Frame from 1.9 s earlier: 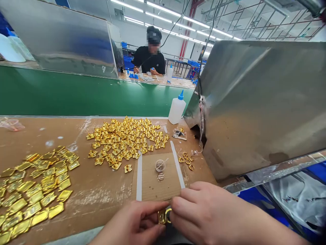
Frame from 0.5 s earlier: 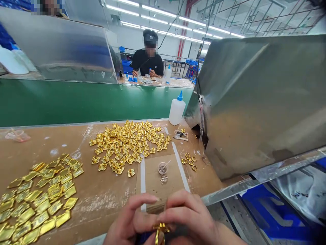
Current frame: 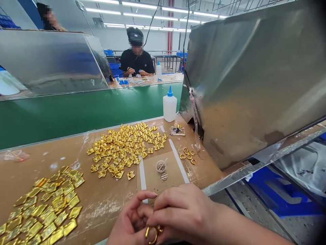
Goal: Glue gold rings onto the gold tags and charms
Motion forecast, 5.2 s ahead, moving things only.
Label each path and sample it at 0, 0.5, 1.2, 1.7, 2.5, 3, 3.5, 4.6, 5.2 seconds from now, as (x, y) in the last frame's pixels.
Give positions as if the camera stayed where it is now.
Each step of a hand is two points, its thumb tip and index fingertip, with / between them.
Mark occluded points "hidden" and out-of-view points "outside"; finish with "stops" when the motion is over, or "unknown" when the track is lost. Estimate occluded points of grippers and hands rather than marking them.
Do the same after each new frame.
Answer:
gold rectangular tag: (158, 228) (154, 227) (135, 200) (125, 184) stops
gold ring: (152, 235) (148, 235) (132, 204) (125, 185) stops
thin glue stick: (163, 164) (163, 164) (163, 164) (165, 162) (165, 160) (166, 158) (161, 173) (162, 170) (161, 174)
gold rectangular tag: hidden hidden hidden hidden hidden (144, 180) (154, 179) stops
left hand: (157, 230)/(154, 197) (152, 231)/(153, 191) (136, 199)/(129, 190) (99, 183)/(106, 178) (83, 181)/(81, 184) (147, 179)/(148, 175) (158, 184)/(158, 173) stops
right hand: (153, 243)/(149, 224) outside/(144, 221) (166, 224)/(158, 196) (169, 156)/(170, 159) (161, 163)/(169, 166) (168, 149)/(176, 158) (160, 168)/(169, 175) (162, 163)/(171, 171) (160, 170)/(168, 176)

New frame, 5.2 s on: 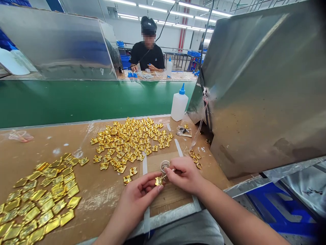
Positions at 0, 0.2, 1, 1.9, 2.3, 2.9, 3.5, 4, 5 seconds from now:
thin glue stick: (166, 176) (166, 176) (169, 164) stops
gold rectangular tag: (159, 181) (159, 181) (152, 178) (162, 198) (163, 200) (164, 203) (158, 202) (157, 202) (162, 212)
gold ring: hidden hidden hidden (180, 204) (175, 206) (173, 200) hidden hidden (166, 215)
left hand: (163, 187)/(164, 175) (163, 187)/(163, 174) (158, 182)/(151, 178) (170, 204)/(168, 204) (169, 205)/(169, 208) (173, 209)/(171, 212) (162, 205)/(159, 216) (160, 206)/(161, 220) (161, 221)/(166, 237)
right hand: (165, 170)/(173, 178) (165, 172)/(174, 180) (201, 163)/(200, 165) (181, 200)/(175, 199) (175, 208)/(171, 202) (176, 199)/(172, 201) outside unknown

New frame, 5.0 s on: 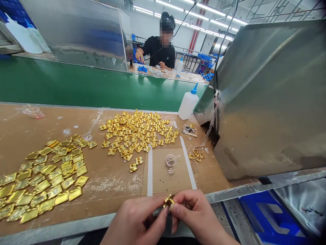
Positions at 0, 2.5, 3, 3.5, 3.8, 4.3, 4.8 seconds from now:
gold rectangular tag: (167, 200) (149, 208) (136, 188) (127, 175) (123, 169) (125, 166) (125, 166)
gold ring: (171, 203) (153, 211) (137, 189) (127, 174) (123, 167) stops
right hand: (170, 209)/(172, 215) outside/(155, 192) unknown

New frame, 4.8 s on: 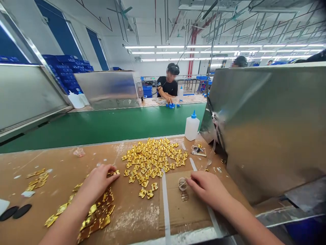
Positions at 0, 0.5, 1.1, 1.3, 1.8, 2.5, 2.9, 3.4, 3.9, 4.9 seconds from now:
thin glue stick: (185, 182) (186, 181) (188, 179) (186, 179) (185, 191) (183, 194) (184, 195) (185, 196) (188, 181) (187, 183)
gold rectangular tag: (117, 173) (166, 193) (172, 194) (173, 197) (177, 202) (178, 202) (178, 202) (178, 202) (176, 200) (175, 199)
left hand: (118, 173)/(117, 173) (164, 191)/(165, 186) (176, 197)/(173, 188) (178, 203)/(175, 191) (180, 206)/(179, 196) (181, 207)/(180, 196) (181, 207)/(180, 196) (181, 208)/(180, 197) (180, 206)/(176, 195) (181, 204)/(175, 193)
right hand: (187, 178)/(196, 188) (186, 179)/(193, 185) (191, 173)/(200, 183) (186, 178)/(195, 186) (188, 182)/(198, 194) (184, 190)/(196, 200) (184, 190)/(196, 201) (186, 191)/(199, 201) (185, 180)/(195, 189) (206, 177)/(208, 180)

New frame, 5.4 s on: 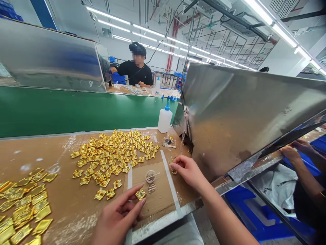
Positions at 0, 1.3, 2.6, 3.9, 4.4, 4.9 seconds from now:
gold rectangular tag: (141, 194) (145, 205) outside (142, 236) (137, 240) (111, 219)
gold ring: (174, 169) (148, 200) outside (134, 243) outside (105, 230)
left hand: (146, 198)/(142, 187) (149, 210)/(150, 198) outside unknown
right hand: (171, 165)/(173, 168) (150, 196)/(150, 199) outside outside/(134, 228) outside/(131, 238) (155, 213)/(149, 197)

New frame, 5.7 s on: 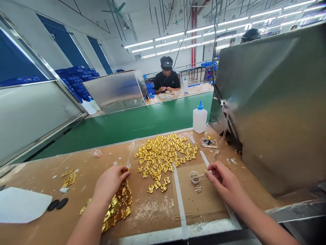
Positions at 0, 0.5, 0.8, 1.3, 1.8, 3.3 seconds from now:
thin glue stick: (200, 176) (195, 175) (195, 174) (199, 192) (196, 193) (198, 176)
gold rectangular tag: hidden (128, 166) (174, 184) (191, 200) stops
left hand: (127, 171)/(127, 172) (129, 169)/(131, 168) (172, 184)/(172, 180) (195, 205)/(195, 193) stops
right hand: (205, 172)/(207, 174) (196, 173)/(204, 181) (197, 172)/(206, 177) (201, 182)/(213, 194) (196, 189)/(209, 199) (197, 175)/(208, 186)

